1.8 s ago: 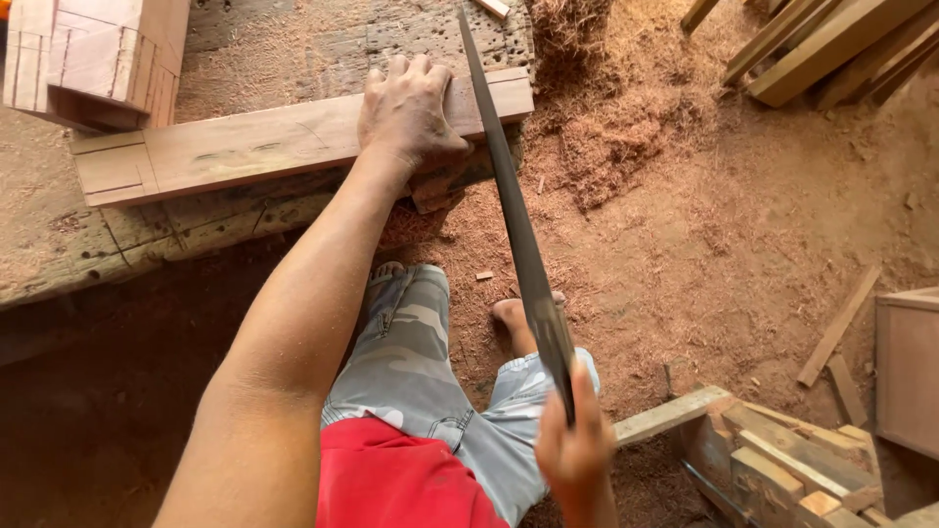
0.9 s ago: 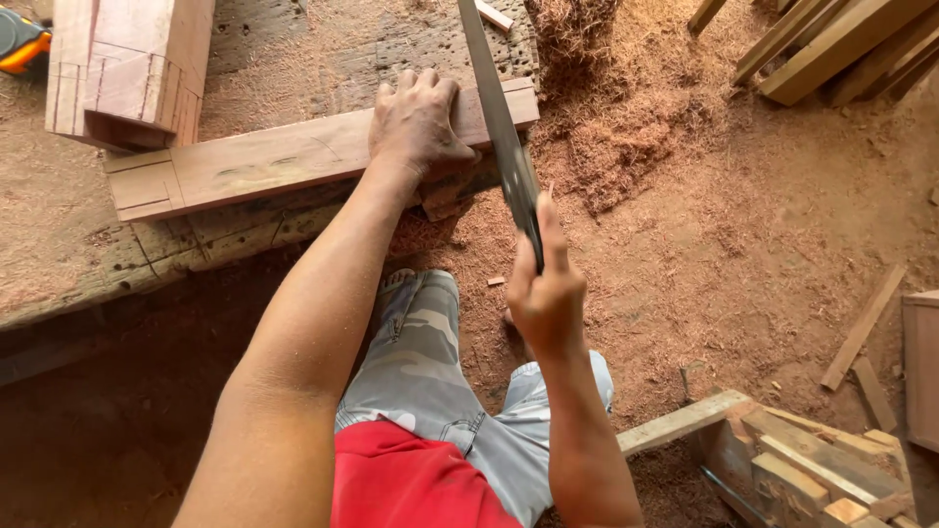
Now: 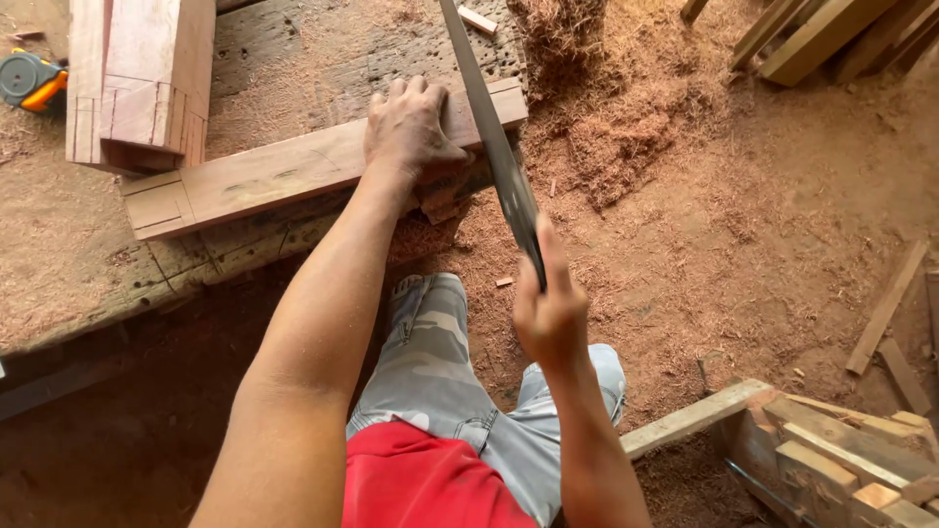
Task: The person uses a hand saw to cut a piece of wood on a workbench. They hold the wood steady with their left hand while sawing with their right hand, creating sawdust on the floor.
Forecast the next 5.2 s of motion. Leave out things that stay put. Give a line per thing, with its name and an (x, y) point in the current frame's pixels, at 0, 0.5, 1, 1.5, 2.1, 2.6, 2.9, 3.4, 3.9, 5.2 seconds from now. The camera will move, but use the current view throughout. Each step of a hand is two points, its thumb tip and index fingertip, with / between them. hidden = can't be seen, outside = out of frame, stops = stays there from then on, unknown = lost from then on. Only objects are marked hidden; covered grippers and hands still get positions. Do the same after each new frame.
hand saw: (499, 154) (486, 115) (528, 270) (487, 109) (479, 71) (530, 252) (479, 80) (503, 170) (521, 220) (472, 64)
right hand: (527, 261)/(551, 218) (510, 226)/(530, 184) (566, 415)/(593, 386) (513, 210)/(535, 166) (503, 165)/(523, 119) (558, 389)/(581, 357) (507, 175)/(526, 124) (537, 282)/(545, 240) (549, 353)/(575, 318) (503, 151)/(523, 97)

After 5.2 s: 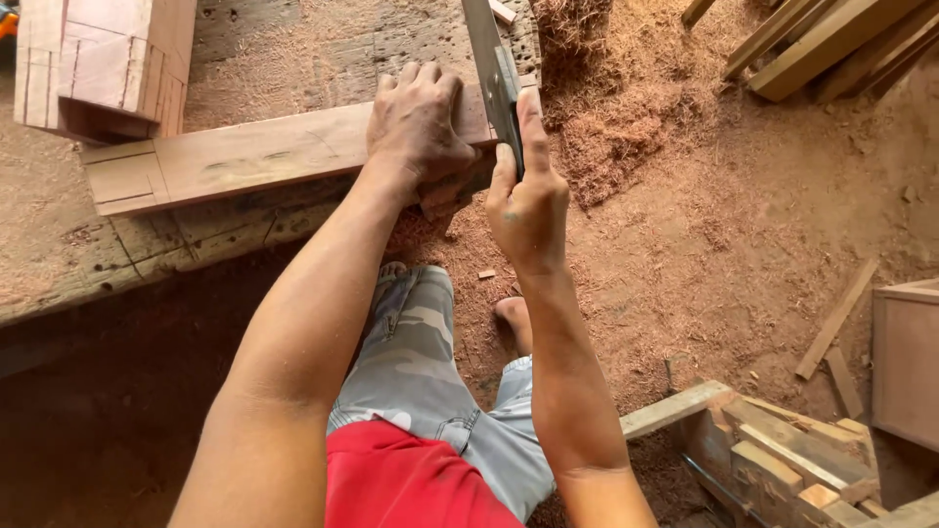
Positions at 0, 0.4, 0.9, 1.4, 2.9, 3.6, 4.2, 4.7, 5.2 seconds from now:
hand saw: (489, 62) (536, 274) (488, 65) (511, 169) (515, 206) (521, 176) (504, 112) (502, 100) (533, 287)
wooden beam with pencil marks: (314, 145) (309, 143) (315, 138) (318, 142) (310, 133) (315, 143) (322, 141) (316, 130) (317, 122)
right hand: (513, 158)/(541, 104) (566, 424)/(596, 395) (509, 169)/(536, 118) (530, 313)/(559, 282) (537, 349)/(567, 312) (541, 311)/(571, 273) (524, 232)/(548, 185) (522, 246)/(548, 212) (550, 427)/(578, 404)

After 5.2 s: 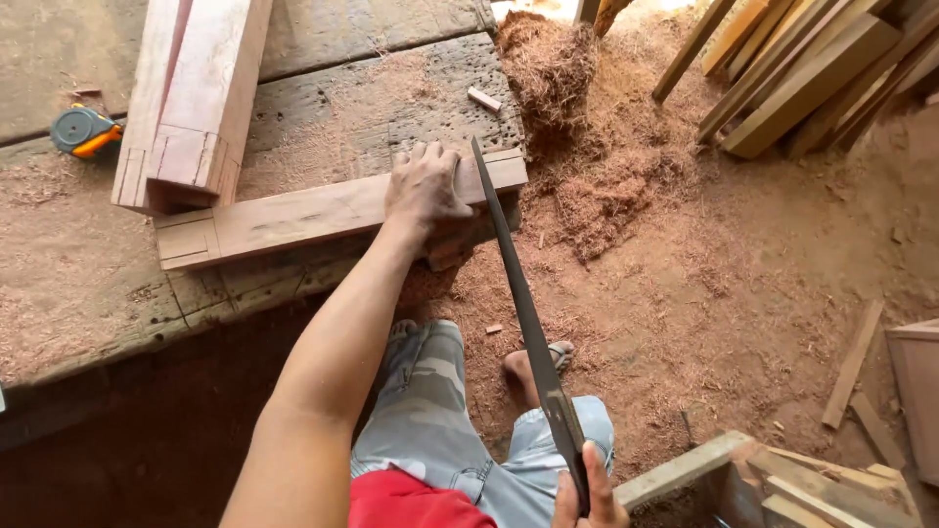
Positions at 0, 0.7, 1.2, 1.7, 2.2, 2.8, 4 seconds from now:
hand saw: (534, 334) (521, 302) (490, 162) (502, 203) (520, 276) (613, 275) (594, 362)
wooden beam with pencil marks: (343, 207) (342, 206) (341, 210) (339, 202) (346, 206) (356, 198) (379, 194)
left hand: (471, 217)/(451, 169) (472, 218)/(453, 170) (474, 218)/(452, 163) (473, 213)/(454, 160) (472, 209)/(451, 163) (467, 203)/(455, 153) (455, 175)/(452, 146)
right hand: (563, 471)/(586, 443) (551, 435)/(575, 405) (515, 259)/(536, 216) (527, 323)/(547, 288) (541, 372)/(563, 340) (599, 383)/(638, 355) (583, 454)/(617, 439)

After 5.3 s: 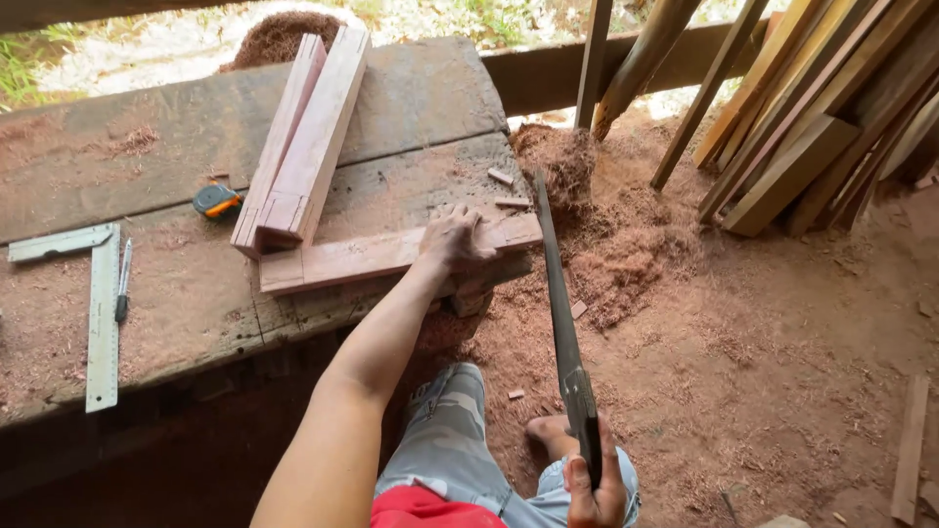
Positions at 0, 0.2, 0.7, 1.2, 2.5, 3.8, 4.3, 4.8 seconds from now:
hand saw: (565, 334) (540, 311) (522, 292) (520, 300) (541, 355) (537, 346) (517, 283) (516, 280)
wooden beam with pencil marks: (401, 252) (397, 248) (384, 255) (383, 258) stops
left hand: (494, 258)/(476, 219) (495, 255)/(476, 217) (483, 218)/(477, 224) (484, 217)/(476, 226) (484, 219)/(478, 229) (486, 219)/(478, 229) (485, 231)/(474, 226) (488, 276)/(461, 233)
right hand: (575, 459)/(602, 419) (562, 439)/(569, 400) (544, 394)/(554, 361) (551, 408)/(559, 371) (585, 486)/(593, 436) (575, 440)/(582, 405) (553, 380)/(551, 355) (545, 382)/(560, 337)

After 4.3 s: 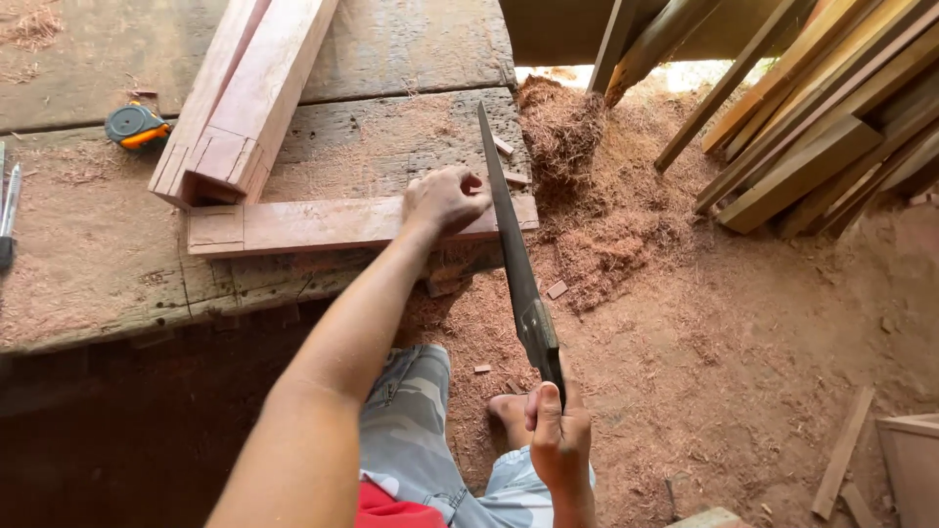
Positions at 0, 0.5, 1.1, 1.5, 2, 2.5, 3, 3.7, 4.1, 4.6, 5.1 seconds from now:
hand saw: (518, 271) (520, 271) (523, 278) (538, 330) (549, 372) (532, 319) (515, 256) (524, 304) (515, 260) (541, 373) (529, 323)
left hand: (486, 202)/(474, 195) (483, 253)/(459, 200) (492, 249)/(465, 205) (492, 252)/(465, 208) (486, 247)/(465, 207) (484, 246)/(463, 207) (485, 258)/(463, 208) (484, 259)/(464, 210) (487, 259)/(463, 212) (481, 250)/(465, 213) (485, 257)/(465, 213)
right hand: (546, 385)/(545, 354) (539, 390)/(561, 343) (554, 416)/(573, 372) (578, 492)/(603, 447) outside/(616, 494) (565, 476)/(587, 431) (535, 365)/(557, 320) (549, 440)/(569, 400) (535, 371)/(554, 331) (574, 516)/(598, 480) (559, 464)/(579, 424)

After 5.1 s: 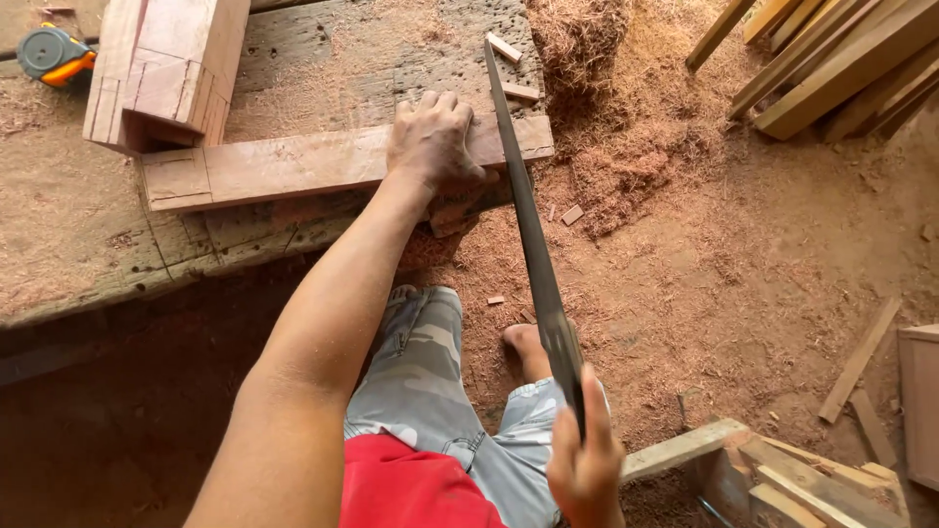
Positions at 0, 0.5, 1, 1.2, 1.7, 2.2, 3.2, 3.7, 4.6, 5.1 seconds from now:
hand saw: (536, 257) (518, 148) (517, 138) (529, 208) (517, 132) (518, 151) (538, 267) (514, 74) (509, 69) (528, 217)
right hand: (566, 405)/(589, 367) (544, 273)/(568, 225) (544, 271)/(568, 225) (554, 345)/(577, 300) (536, 254)/(562, 210) (540, 281)/(563, 235) (560, 402)/(587, 363) (527, 182)/(554, 131) (526, 178)/(554, 130) (551, 351)/(570, 316)

